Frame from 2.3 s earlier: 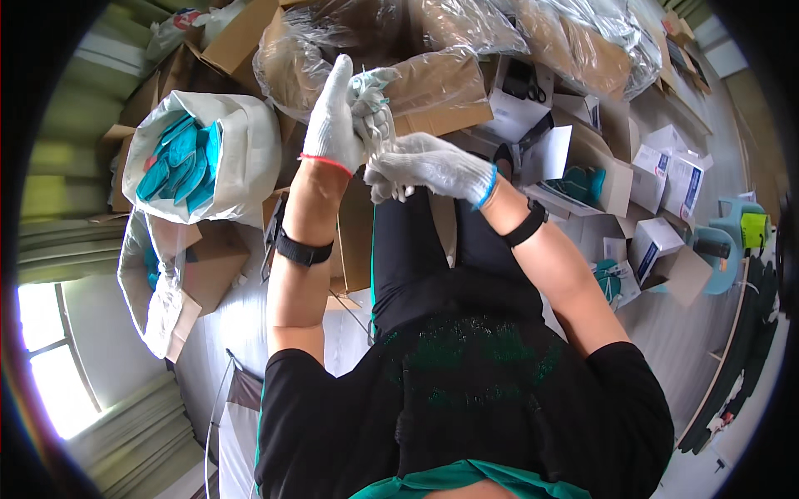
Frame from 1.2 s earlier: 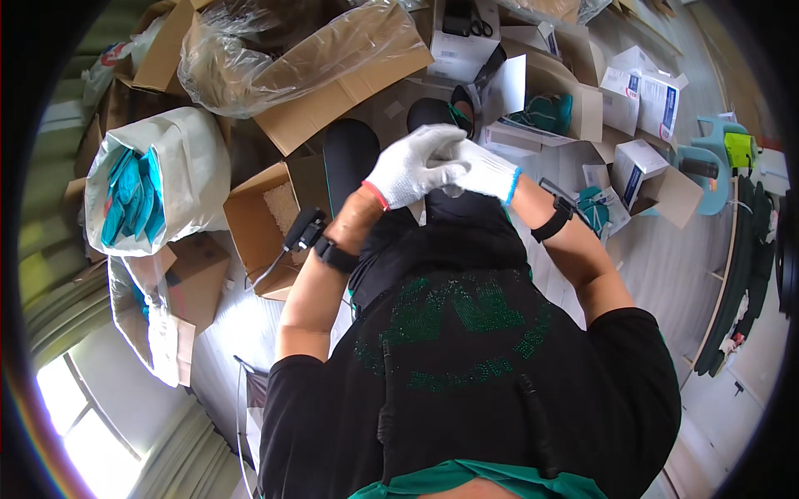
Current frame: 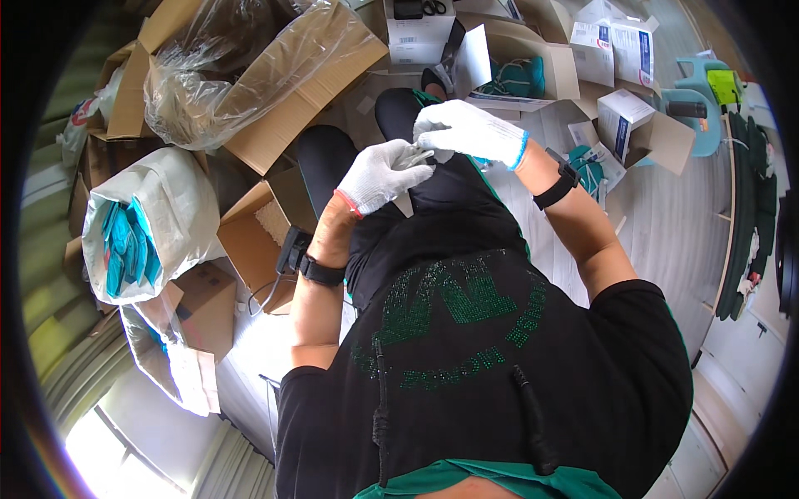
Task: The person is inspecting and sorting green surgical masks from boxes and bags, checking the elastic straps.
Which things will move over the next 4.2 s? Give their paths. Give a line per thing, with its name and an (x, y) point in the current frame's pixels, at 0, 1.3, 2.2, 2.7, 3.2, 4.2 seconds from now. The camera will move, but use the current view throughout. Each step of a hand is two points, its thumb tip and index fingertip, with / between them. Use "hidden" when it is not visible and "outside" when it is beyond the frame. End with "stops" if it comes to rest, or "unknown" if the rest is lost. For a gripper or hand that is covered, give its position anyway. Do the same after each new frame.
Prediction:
bundle of white elastic straps: (412, 156) (401, 183) (377, 183) (285, 174) (335, 178) (375, 221)
left hand: (424, 163)/(420, 167) (388, 163)/(398, 179) (399, 195)/(389, 213) (261, 160)/(291, 158) (298, 154)/(338, 168) (357, 177)/(351, 210)
right hand: (425, 142)/(424, 141) (408, 138)/(403, 148) (429, 204)/(429, 198) (477, 153)/(465, 155) (351, 168)/(354, 163) (387, 191)/(387, 179)

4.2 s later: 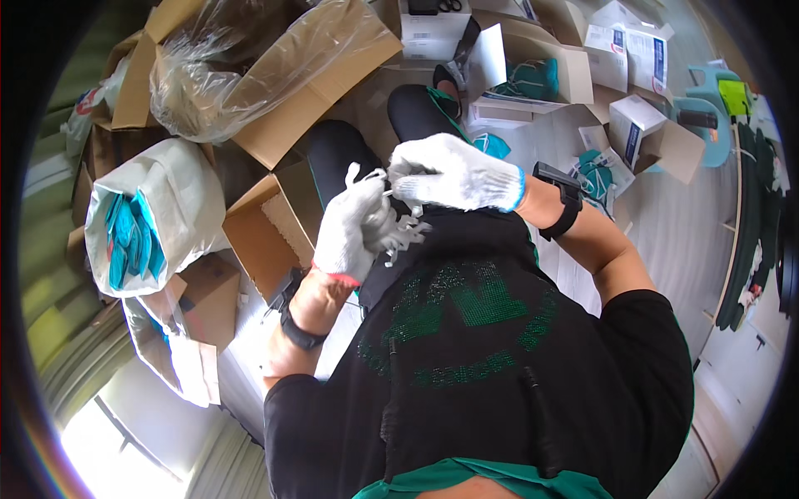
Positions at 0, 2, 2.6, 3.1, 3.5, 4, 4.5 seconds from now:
bundle of white elastic straps: (390, 222) (383, 235) (241, 285) (218, 280) (173, 88) hidden hidden
left hand: (373, 176)/(366, 209) (396, 221)/(401, 232) (206, 283)/(219, 282) (217, 274)/(222, 263) (180, 79)/(174, 66) (270, 50)/(259, 32) (290, 70)/(268, 43)
right hand: (403, 192)/(404, 179) (430, 214)/(442, 216) (410, 120)/(406, 127) (321, 180)/(320, 181) (444, 159)/(437, 167) (528, 104)/(523, 104) (527, 97)/(525, 101)

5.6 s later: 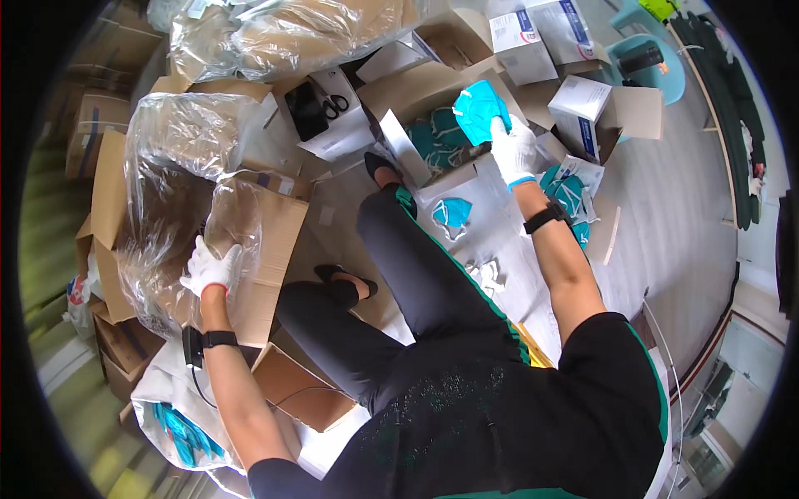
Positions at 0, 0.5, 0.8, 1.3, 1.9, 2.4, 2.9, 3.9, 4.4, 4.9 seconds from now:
teal folded mask: (481, 111) (407, 230) (389, 211) (349, 270) (296, 266) (313, 253) (338, 202) (449, 237) (527, 241) (466, 191)
teal folded mask: hidden (370, 221) (278, 255) (252, 252) (270, 237) (295, 219) (349, 166) (474, 222) (485, 201) (495, 179)
left hand: (234, 249)/(201, 240) (374, 241)/(359, 197) (237, 269)/(241, 261) (255, 276)/(242, 268) (300, 278)/(286, 257) (306, 293)/(324, 298) (298, 294)/(280, 284) (375, 147)/(396, 143) (446, 182)/(450, 173) (363, 226)/(351, 214)
right hand: (495, 121)/(497, 124) (437, 222)/(439, 210) (428, 205)/(429, 199) (402, 269)/(399, 256) (330, 249)/(321, 212) (338, 284)/(324, 251) (357, 235)/(359, 223) (424, 268)/(422, 245) (496, 271)/(497, 255) (459, 237)/(448, 228)

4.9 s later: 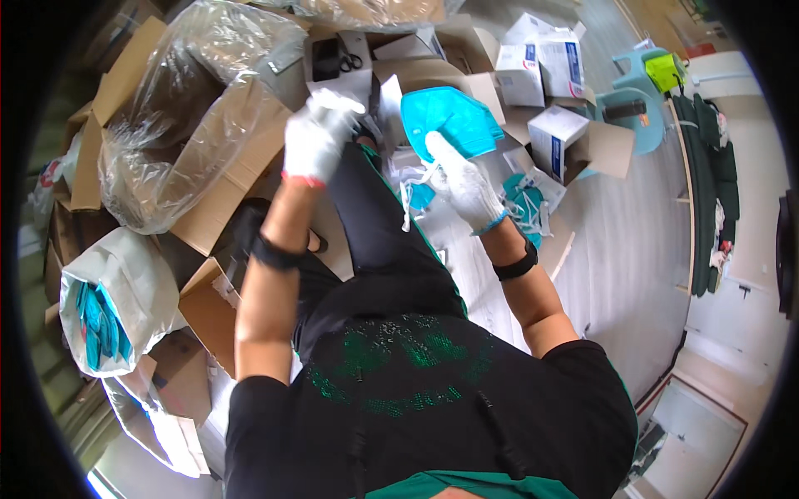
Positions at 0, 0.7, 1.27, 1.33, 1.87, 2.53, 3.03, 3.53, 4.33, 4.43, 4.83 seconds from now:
teal folded mask: (447, 121) (362, 115) (390, 130) (374, 144) (414, 201) (410, 135) (392, 156) (350, 176) (89, 349) (89, 349) hidden
teal folded mask: (472, 117) (338, 135) hidden hidden hidden hidden hidden hidden (85, 323) (85, 323) hidden
bundle of white elastic straps: (335, 110) hidden hidden hidden (333, 168) (383, 194) (337, 155) (292, 196) (114, 311) (117, 310) (142, 293)
left hand: (359, 117)/(353, 107) (366, 150)/(374, 153) (333, 126)/(329, 133) (334, 125)/(331, 131) (370, 151)/(365, 152) (385, 135)/(391, 153) (360, 145)/(358, 152) (289, 182)/(298, 184) (92, 332)/(96, 302) (89, 322)/(96, 294) (78, 285)/(101, 262)
right hand: (431, 155)/(423, 150) (401, 147)/(396, 158) (350, 161)/(353, 145) (351, 172)/(354, 157) (398, 231)/(406, 234) (402, 160)/(401, 153) (368, 186)/(373, 173) (365, 196)/(361, 194) (250, 245)/(260, 253) (252, 241)/(262, 250) (184, 238)/(169, 217)

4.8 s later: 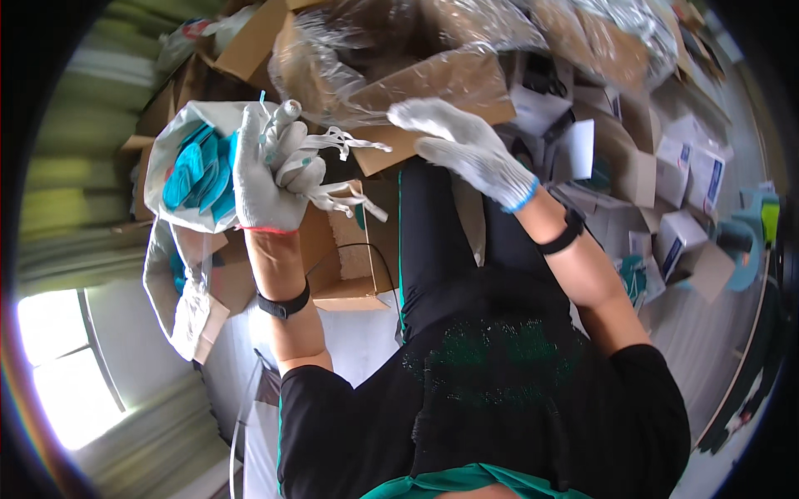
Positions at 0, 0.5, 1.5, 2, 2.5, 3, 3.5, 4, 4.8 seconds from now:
bundle of white elastic straps: (322, 168) (393, 159) (446, 203) (463, 211) (502, 226) (514, 223) (511, 203) (509, 220) (499, 266)
left hand: (244, 112)/(290, 110) (332, 67)/(369, 78) (394, 135)/(408, 147) (415, 177)/(418, 179) (510, 243)/(519, 206) (519, 230)/(517, 225) (510, 197)/(515, 207) (514, 205)/(516, 209) (506, 241)/(509, 253)
right hand: (418, 148)/(404, 120) (410, 153)/(393, 166) (466, 209)/(465, 224) (488, 213)/(490, 230) (516, 234)/(512, 228) (529, 222)/(527, 207) (544, 195)/(541, 196) (519, 216)/(524, 212) (568, 249)/(571, 250)

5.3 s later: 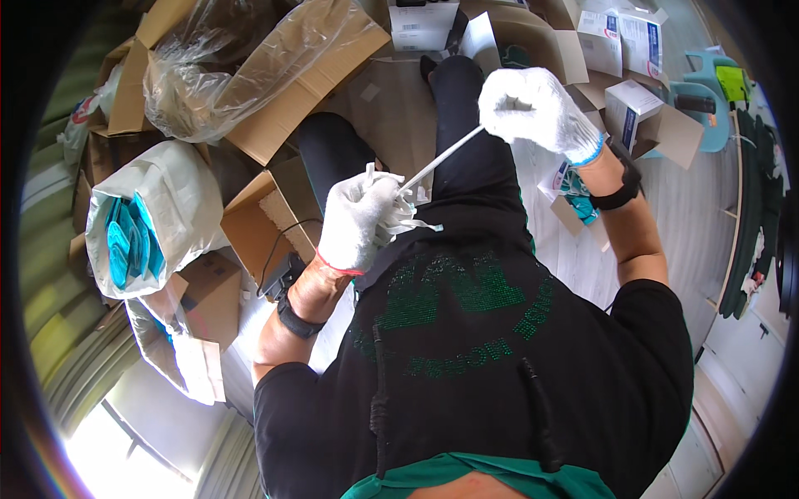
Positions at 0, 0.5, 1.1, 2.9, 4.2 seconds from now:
bundle of white elastic straps: (397, 207) (391, 178) (356, 157) (362, 138) (359, 136)
left hand: (390, 178)/(406, 187) (375, 148)/(387, 155) (343, 116)/(351, 125) (342, 101)/(357, 122) (372, 136)/(366, 131)
right hand: (493, 121)/(493, 119) (421, 67)/(415, 72) (368, 147)/(364, 140) (364, 126)/(369, 118) (361, 142)/(372, 147)

